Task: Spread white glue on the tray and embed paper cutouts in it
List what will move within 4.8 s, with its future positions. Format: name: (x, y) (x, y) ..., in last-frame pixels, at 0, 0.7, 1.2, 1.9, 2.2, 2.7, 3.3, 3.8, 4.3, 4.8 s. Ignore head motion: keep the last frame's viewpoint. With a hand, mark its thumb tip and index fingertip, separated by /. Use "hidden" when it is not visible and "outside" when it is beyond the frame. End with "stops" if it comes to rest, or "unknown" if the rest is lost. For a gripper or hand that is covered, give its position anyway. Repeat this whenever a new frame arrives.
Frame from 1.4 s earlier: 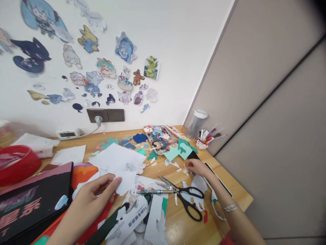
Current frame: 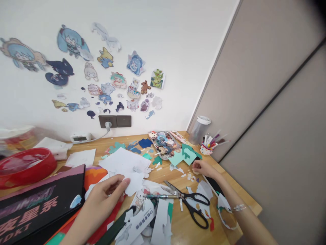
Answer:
white paper cutout: (133, 184) (136, 183) (130, 180) (111, 169) (110, 169) (95, 176) (109, 172) (109, 171) (110, 171) (112, 170)
pale yellow paper cutout: (196, 171) (142, 177) (131, 174) (111, 163) (111, 163) (112, 164) (114, 164) (111, 163) (110, 165) (112, 164)
left hand: (131, 181)/(123, 195) (133, 180)/(133, 179) (127, 173)/(131, 177) (103, 165)/(110, 166) (102, 163)/(110, 164) (107, 165)/(111, 169) (105, 164)/(111, 164) (105, 163)/(112, 161) (104, 163)/(112, 162) (107, 164)/(112, 164)
right hand: (191, 168)/(191, 167) (140, 173)/(134, 168) (133, 173)/(127, 163) (117, 162)/(124, 160) (118, 160)/(121, 159) (107, 176)/(91, 180) (116, 164)/(115, 160) (115, 161)/(119, 164) (117, 160)/(121, 163) (119, 158)/(122, 161)

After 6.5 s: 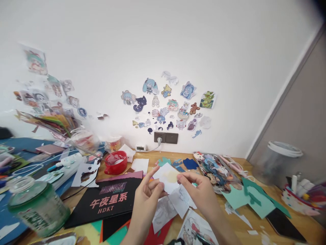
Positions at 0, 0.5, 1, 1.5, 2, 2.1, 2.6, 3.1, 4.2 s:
white paper cutout: (169, 181) (156, 187) (152, 200) (164, 185) (170, 180) (171, 180) (169, 181) (155, 195) (168, 187)
pale yellow paper cutout: (172, 176) (167, 196) (155, 201) (167, 182) (173, 173) (174, 173) (172, 176) (161, 198) (170, 179)
left hand: (167, 179)/(159, 166) (162, 182)/(157, 188) (164, 189)/(164, 192) (159, 174)/(171, 178) (166, 179)/(163, 185) (165, 178)/(163, 183) (163, 177)/(159, 183) (166, 189)/(167, 191) (162, 178)/(164, 186)
right hand: (179, 175)/(177, 183) (178, 189)/(176, 194) (165, 196)/(163, 201) (175, 180)/(173, 183) (180, 173)/(179, 178) (180, 173)/(179, 178) (178, 176)/(177, 180) (168, 188)/(165, 194) (175, 176)/(175, 183)

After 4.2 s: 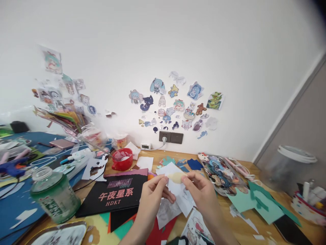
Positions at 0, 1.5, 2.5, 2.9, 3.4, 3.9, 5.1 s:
left hand: (169, 176)/(171, 184) (176, 180)/(175, 177) (180, 184)/(176, 180) (172, 175)/(173, 180) (171, 176)/(173, 180) (175, 180)/(177, 187) (175, 178)/(172, 177)
right hand: (182, 175)/(182, 181) (181, 175)/(185, 178) (183, 175)/(186, 179) (180, 177)/(184, 180) (181, 176)/(184, 180) (182, 185)/(182, 192) (183, 176)/(186, 175)

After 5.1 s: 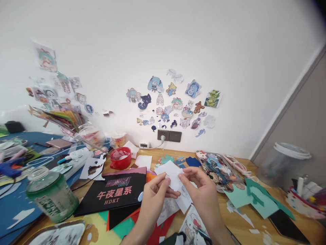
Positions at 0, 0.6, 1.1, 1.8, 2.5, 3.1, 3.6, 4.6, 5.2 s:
white paper cutout: (174, 182) (174, 183) (173, 182) (168, 184) (172, 190) (174, 191) (176, 188) stops
left hand: (173, 176)/(170, 175) (171, 175)/(172, 175) (171, 174)/(171, 178) (166, 172)/(169, 175) (170, 174)/(171, 183) (171, 176)/(176, 182) (177, 182)/(178, 173) (173, 177)/(174, 171) (174, 179)/(174, 171)
right hand: (181, 174)/(184, 173) (178, 176)/(183, 172) (180, 174)/(185, 169) (172, 188)/(170, 177) (180, 179)/(177, 177) (178, 182)/(174, 180) (182, 180)/(177, 179) (182, 178)/(180, 172) (182, 179)/(182, 170)

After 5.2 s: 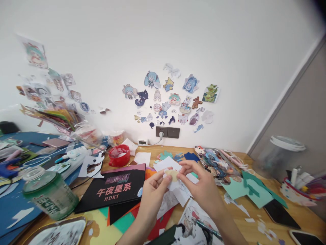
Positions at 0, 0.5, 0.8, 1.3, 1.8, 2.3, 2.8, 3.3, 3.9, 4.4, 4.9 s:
white paper cutout: (173, 181) (171, 182) (171, 182) (172, 180) (168, 181) (168, 182) (169, 179) (171, 176) (172, 180) (173, 185) (198, 205)
pale yellow paper cutout: (173, 175) (172, 181) (172, 180) (171, 178) (169, 179) (168, 179) (169, 175) (171, 172) (172, 175) (174, 180) (199, 199)
left hand: (172, 174)/(172, 167) (169, 183)/(171, 164) (169, 179)/(170, 163) (168, 174)/(168, 161) (164, 175)/(164, 160) (163, 174)/(161, 159) (165, 172)/(163, 161) (167, 172)/(165, 163) (169, 172)/(171, 168) (170, 179)/(171, 183) (197, 195)/(196, 198)
right hand: (180, 173)/(179, 165) (181, 176)/(177, 167) (181, 175)/(177, 167) (185, 170)/(183, 163) (179, 182)/(176, 172) (181, 179)/(183, 177) (177, 174)/(183, 173) (181, 169)/(187, 170) (179, 170)/(186, 171) (184, 180)/(186, 178) (291, 235)/(294, 238)

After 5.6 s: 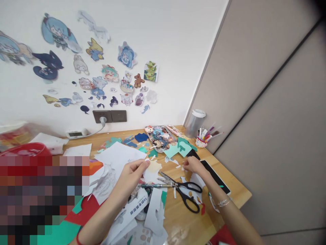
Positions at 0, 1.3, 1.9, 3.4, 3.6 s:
white paper cutout: (152, 171) (145, 165) (126, 152) (119, 150) (120, 149)
pale yellow paper cutout: (154, 167) (147, 159) (127, 145) (120, 143) (121, 143)
left hand: (151, 160)/(149, 171) (143, 155)/(147, 162) (120, 144)/(126, 151) (114, 143)/(119, 150) (115, 144)/(117, 155)

